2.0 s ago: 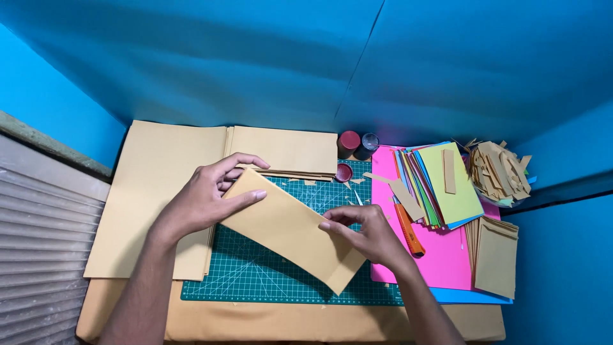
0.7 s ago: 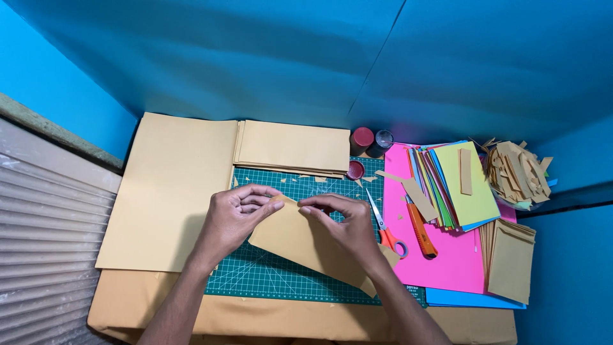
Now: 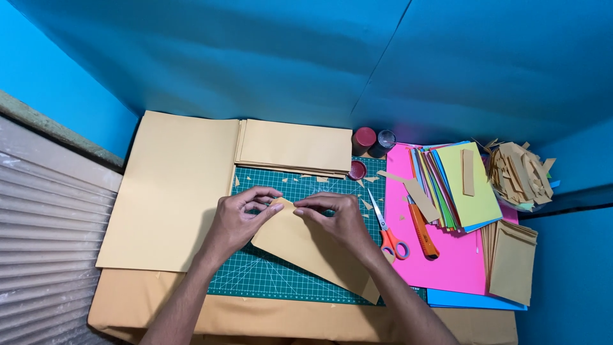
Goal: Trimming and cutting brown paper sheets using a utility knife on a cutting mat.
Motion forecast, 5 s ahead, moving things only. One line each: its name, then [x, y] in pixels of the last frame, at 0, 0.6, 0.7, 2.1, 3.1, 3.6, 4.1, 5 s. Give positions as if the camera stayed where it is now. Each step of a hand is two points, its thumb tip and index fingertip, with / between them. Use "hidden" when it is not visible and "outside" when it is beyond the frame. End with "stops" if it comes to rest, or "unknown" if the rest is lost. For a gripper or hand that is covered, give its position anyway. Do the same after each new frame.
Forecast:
left hand: [279, 209]/[279, 194] [283, 213]/[289, 198] [284, 215]/[289, 201] [283, 209]/[283, 207] [283, 203]/[281, 194] [285, 197]/[282, 180] [292, 204]/[288, 191] [295, 204]/[289, 191]
right hand: [299, 213]/[296, 203] [297, 211]/[294, 205] [295, 212]/[292, 206] [294, 213]/[291, 210] [301, 211]/[297, 205] [308, 215]/[305, 203] [305, 207]/[305, 196] [304, 204]/[304, 193]

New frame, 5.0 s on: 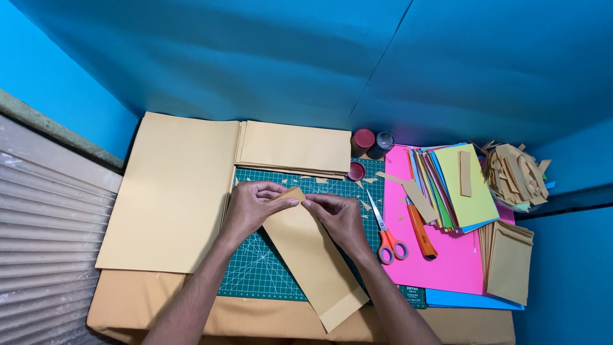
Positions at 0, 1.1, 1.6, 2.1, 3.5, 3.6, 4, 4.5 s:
brown paper envelope: [312, 257] [306, 194] [289, 172] [281, 165] stops
orange-handled scissors: [383, 232] [383, 232] [383, 232] [383, 231] [340, 263] stops
left hand: [296, 204]/[289, 192] [299, 205]/[259, 161] [303, 225]/[300, 193] [304, 226]/[296, 188] stops
right hand: [305, 204]/[304, 194] [328, 204]/[332, 190] [365, 223]/[367, 207] [384, 253]/[393, 233] [329, 283]/[326, 272] [333, 280]/[327, 270] [328, 283]/[325, 270] [325, 284]/[324, 271]

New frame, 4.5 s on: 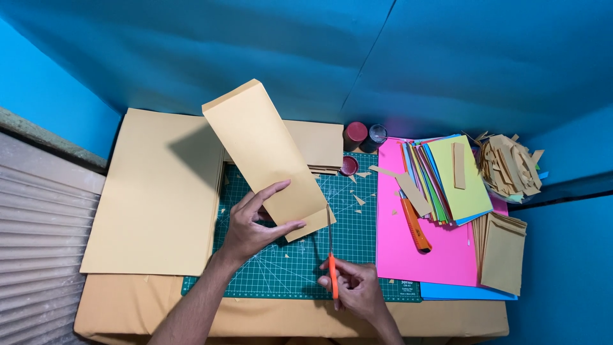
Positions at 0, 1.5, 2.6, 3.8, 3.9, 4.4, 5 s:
brown paper envelope: [268, 160] [266, 159] [266, 158] [267, 160] [266, 160] [268, 162] [288, 157]
orange-handled scissors: [331, 259] [332, 259] [332, 257] [332, 256] [332, 256] [334, 255] [345, 274]
left hand: [299, 226]/[286, 184] [299, 226]/[284, 184] [298, 226]/[284, 184] [299, 228]/[287, 186] [299, 228]/[286, 186] [299, 229]/[287, 186] [298, 221]/[302, 177]
right hand: [320, 281]/[318, 268] [320, 281]/[318, 269] [324, 278]/[320, 267] [324, 276]/[318, 266] [324, 277]/[319, 265] [327, 273]/[321, 267] [343, 303]/[340, 293]

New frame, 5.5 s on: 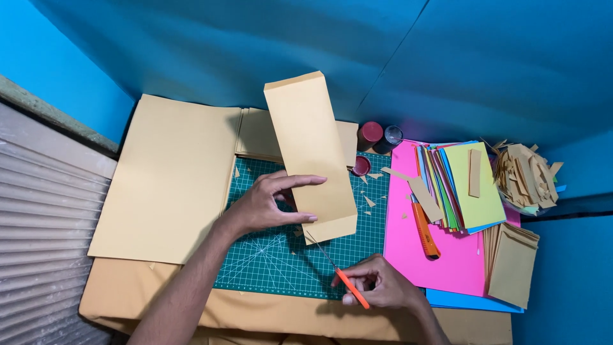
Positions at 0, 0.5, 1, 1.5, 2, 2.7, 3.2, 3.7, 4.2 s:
brown paper envelope: [311, 157] [310, 161] [309, 162] [309, 161] [309, 162] [312, 160] [318, 174] [331, 201] [322, 227]
orange-handled scissors: [338, 271] [332, 269] [332, 271] [332, 270] [334, 271] [388, 260] [398, 244] [400, 245] [403, 246]
left hand: [311, 222]/[322, 179] [309, 215]/[319, 182] [309, 214]/[319, 181] [309, 214]/[318, 180] [310, 216]/[320, 182] [310, 214]/[321, 185] [316, 220]/[326, 191] [328, 234]/[339, 209] [308, 188]/[295, 150]
right hand: [341, 301]/[331, 287] [335, 299]/[327, 285] [334, 301]/[326, 286] [334, 299]/[327, 287] [334, 300]/[329, 288] [393, 286]/[389, 258] [403, 267]/[409, 256] [353, 174]/[353, 164] [341, 180]/[339, 170]

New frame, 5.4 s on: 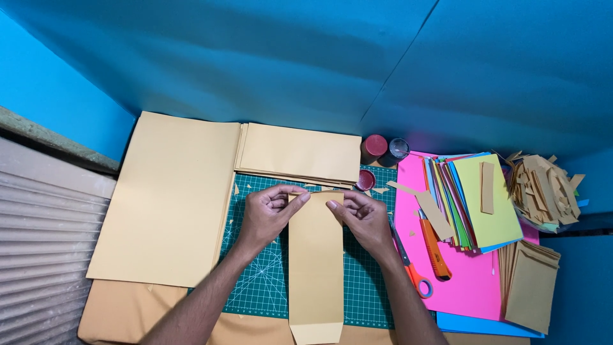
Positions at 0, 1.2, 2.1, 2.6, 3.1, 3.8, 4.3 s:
left hand: [306, 198]/[305, 190] [308, 202]/[305, 196] [309, 205]/[307, 194] [312, 208]/[310, 193] [303, 202]/[305, 198] [309, 206]/[310, 200] [308, 204]/[309, 203]
right hand: [333, 207]/[332, 193] [323, 211]/[323, 196] [319, 210]/[319, 193] [330, 202]/[326, 193] [339, 195]/[336, 191] [328, 203]/[327, 199] [324, 208]/[325, 191]

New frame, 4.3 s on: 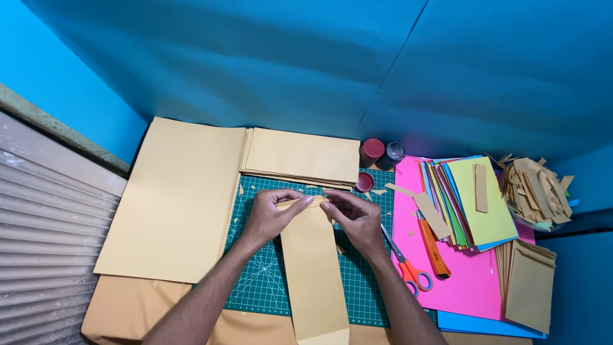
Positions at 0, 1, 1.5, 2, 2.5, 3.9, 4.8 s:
brown paper envelope: [314, 271] [313, 272] [312, 274] [312, 274] [312, 274] [324, 269] [292, 272]
left hand: [310, 200]/[310, 200] [311, 202]/[310, 200] [314, 205]/[312, 202] [313, 207]/[313, 203] [313, 206]/[312, 202] [305, 200]/[305, 197] [300, 210]/[301, 188]
right hand: [325, 205]/[326, 189] [323, 207]/[325, 196] [325, 208]/[321, 200] [322, 206]/[320, 204] [324, 208]/[322, 202] [341, 199]/[339, 195] [417, 237]/[436, 234]

